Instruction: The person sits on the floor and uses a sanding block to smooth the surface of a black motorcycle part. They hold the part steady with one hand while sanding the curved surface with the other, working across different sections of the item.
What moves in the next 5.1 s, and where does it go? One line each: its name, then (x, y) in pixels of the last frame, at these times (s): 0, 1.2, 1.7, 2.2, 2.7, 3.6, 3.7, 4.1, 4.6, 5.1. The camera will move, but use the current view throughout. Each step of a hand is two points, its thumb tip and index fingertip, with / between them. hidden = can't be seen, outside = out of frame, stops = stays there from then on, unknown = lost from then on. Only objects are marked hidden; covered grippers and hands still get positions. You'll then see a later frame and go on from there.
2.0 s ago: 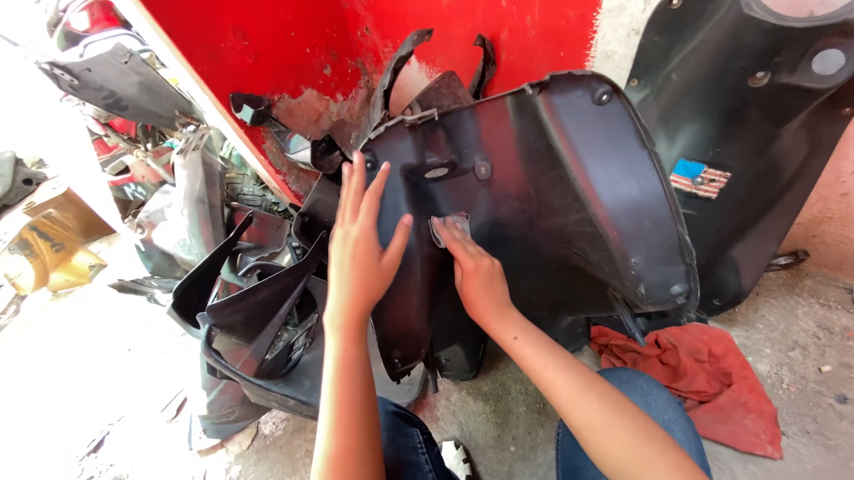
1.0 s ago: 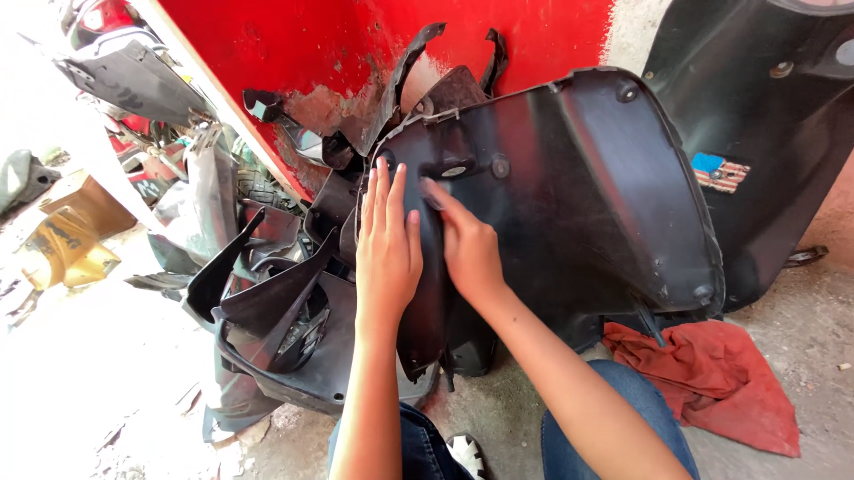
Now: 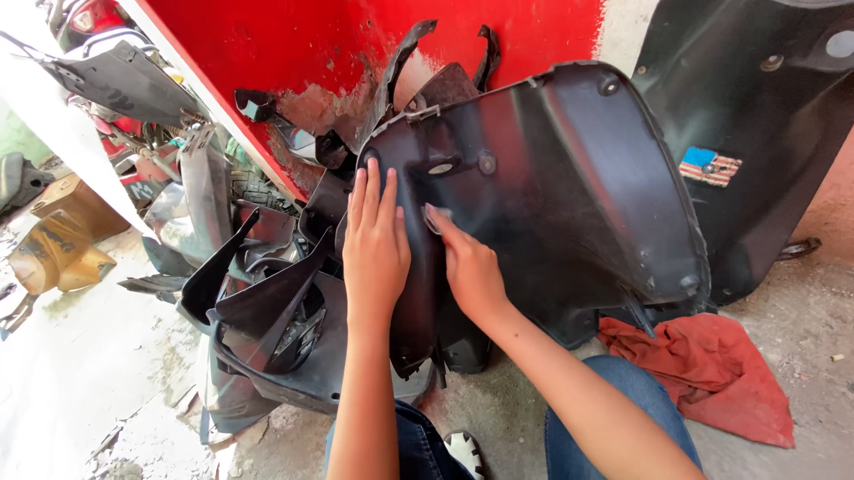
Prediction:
black plastic scooter leg-shield panel with small oval hole: (524, 211) (522, 215) (517, 206) (518, 205) (508, 206) (511, 207) (514, 204) (519, 199) stops
small gray sanding pad: (436, 217) (436, 249) (447, 243) (420, 271) (438, 257) (448, 242) (446, 237) (432, 252) (445, 268) (430, 301)
left hand: (398, 212)/(388, 171) (399, 201)/(389, 166) (391, 199)/(382, 165) (380, 195)/(386, 164) (403, 209)/(401, 175) (401, 241)/(403, 196) (406, 239)/(407, 194) (404, 236)/(408, 190) (413, 223)/(403, 183) (411, 221)/(402, 183)
right hand: (448, 242)/(429, 208) (451, 273)/(437, 238) (458, 270)/(439, 239) (444, 282)/(427, 250) (449, 280)/(437, 246) (447, 267)/(433, 241) (448, 256)/(439, 228) (442, 276)/(438, 240) (445, 291)/(443, 256) (432, 324)/(434, 290)

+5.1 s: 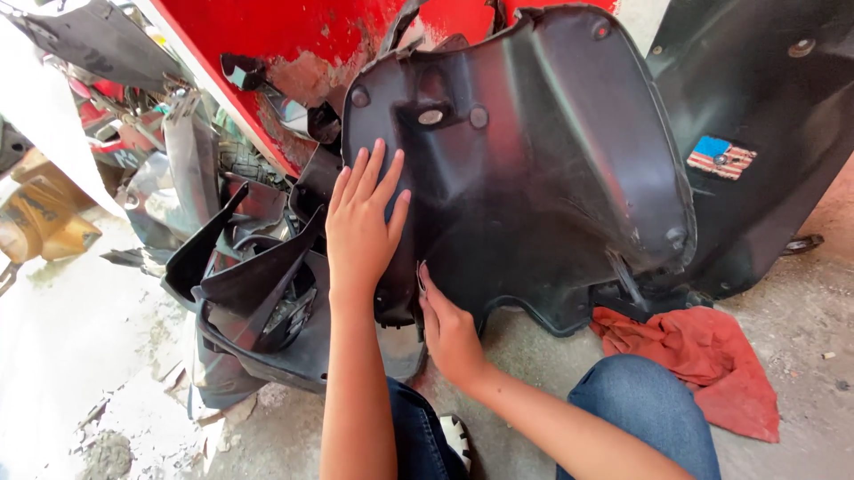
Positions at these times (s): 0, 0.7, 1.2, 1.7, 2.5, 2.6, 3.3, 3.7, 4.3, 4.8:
black plastic scooter leg-shield panel with small oval hole: (512, 169) (513, 170) (524, 175) (530, 190) (516, 185) (512, 183) (524, 185) stops
small gray sanding pad: (423, 277) (437, 240) (450, 201) (408, 208) (389, 175) (394, 126) (393, 110) (382, 143) (402, 141) (380, 210)
left hand: (405, 191)/(397, 151) (403, 198)/(396, 155) (390, 198)/(370, 149) (356, 196)/(349, 157) (364, 231)/(328, 163) (375, 236)/(327, 163) (408, 281)/(333, 168) (417, 280)/(324, 173) (405, 277)/(320, 168) (346, 257)/(313, 167)
right hand: (424, 302)/(427, 267) (438, 268)/(432, 236) (460, 228)/(448, 196) (434, 237)/(398, 219) (404, 220)/(379, 200) (396, 169)/(378, 142) (392, 148)/(382, 117) (383, 173)/(375, 143) (406, 172)/(391, 139) (392, 247)/(367, 224)

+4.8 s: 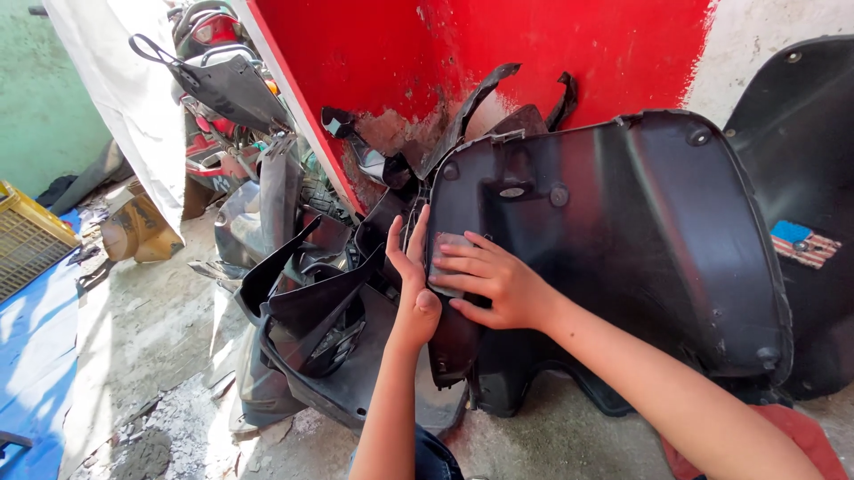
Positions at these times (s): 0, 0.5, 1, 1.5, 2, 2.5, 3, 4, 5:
small gray sanding pad: (450, 261) (450, 224) (450, 298) (457, 336) (472, 300) (480, 278) (469, 287) (470, 221) (453, 330)
left hand: (422, 301)/(397, 216) (433, 303)/(405, 217) (423, 295)/(410, 218) (428, 290)/(440, 224) (442, 284)/(449, 221) (443, 287)/(428, 213) (441, 290)/(432, 214) (438, 292)/(426, 215) (421, 280)/(424, 211)
right hand: (456, 298)/(436, 273) (452, 265)/(434, 244) (460, 329)/(441, 305) (468, 358)/(448, 340) (476, 331)/(461, 306) (482, 309)/(475, 278) (475, 313)/(461, 286) (471, 249)/(459, 221) (462, 357)/(440, 342)

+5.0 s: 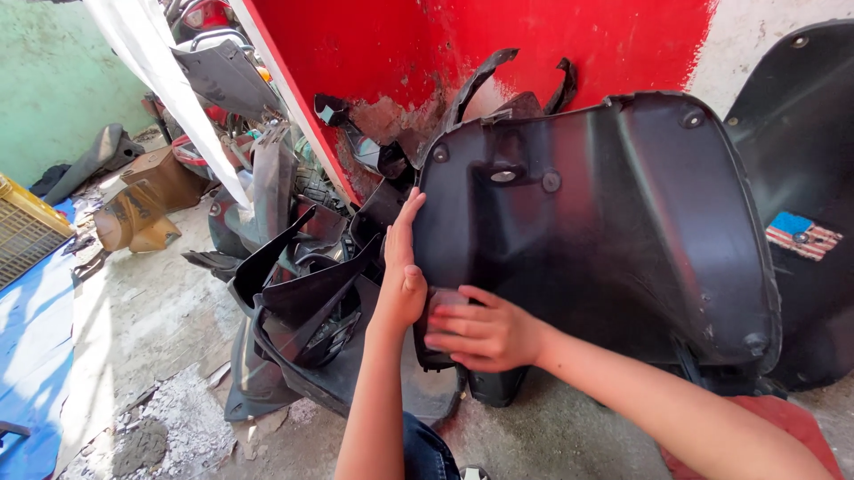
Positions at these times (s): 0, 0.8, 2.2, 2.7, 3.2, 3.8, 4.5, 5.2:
small gray sanding pad: (446, 319) (439, 295) (452, 335) (450, 303) (454, 204) (457, 179) (542, 154) (516, 149)
left hand: (412, 267)/(417, 196) (420, 267)/(418, 195) (444, 233)/(420, 191) (416, 239)/(418, 196) (443, 262)/(418, 204) (477, 292)/(414, 206) (474, 273)/(439, 212) (477, 276)/(443, 212)
right hand: (455, 346)/(433, 330) (449, 328)/(435, 313) (469, 347)/(443, 347) (460, 334)/(438, 322) (452, 244)/(436, 219) (446, 217)/(438, 189) (516, 177)/(521, 155) (507, 168)/(507, 141)

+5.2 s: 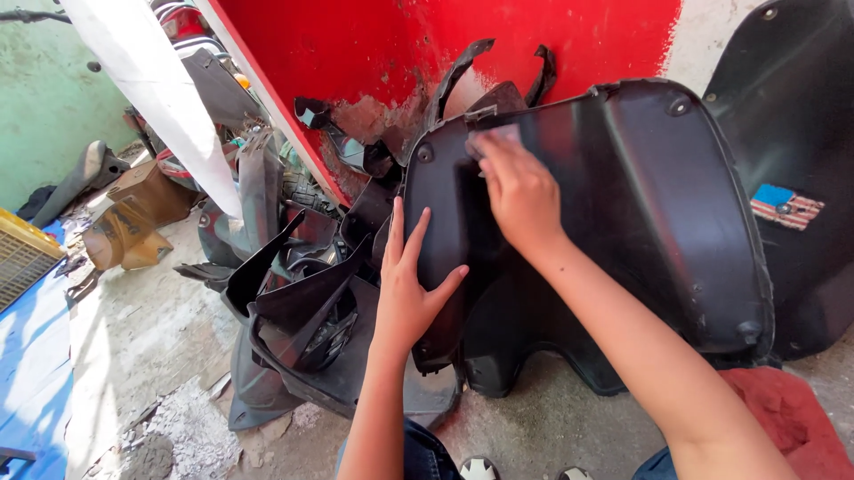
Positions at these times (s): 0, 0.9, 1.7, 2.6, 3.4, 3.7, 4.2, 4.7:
small gray sanding pad: (495, 141) (518, 136) (509, 141) (503, 144) (490, 161) (486, 154) (478, 154) (522, 173)
right hand: (488, 161)/(486, 134) (508, 154)/(507, 126) (513, 170)/(505, 132) (510, 175)/(509, 147) (499, 188)/(484, 154) (493, 181)/(480, 147) (498, 177)/(481, 143) (525, 199)/(511, 170)

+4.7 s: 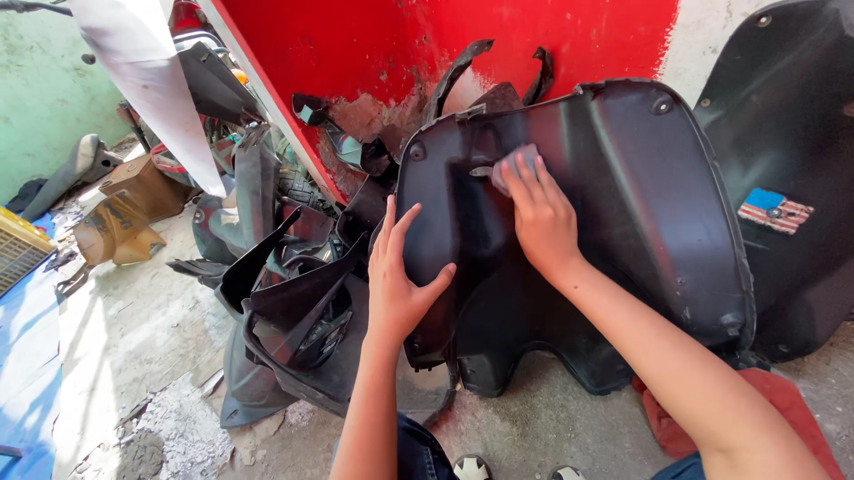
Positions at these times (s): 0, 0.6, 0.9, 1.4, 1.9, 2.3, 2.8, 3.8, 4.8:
small gray sanding pad: (516, 169) (497, 208) (477, 230) (473, 203) (458, 190) (462, 187) (469, 205) (555, 193) (498, 230)
left hand: (449, 270)/(415, 207) (450, 268)/(416, 207) (449, 267)/(415, 206) (453, 267)/(419, 206) (456, 271)/(424, 206) (461, 267)/(427, 206) (468, 256)/(433, 200) (478, 287)/(451, 208) (474, 270)/(443, 198)
right hand: (519, 195)/(506, 166) (493, 235)/(484, 208) (482, 249)/(474, 221) (463, 220)/(464, 191) (457, 207)/(458, 179) (466, 203)/(463, 178) (474, 224)/(472, 199) (533, 221)/(536, 197) (506, 260)/(488, 222)

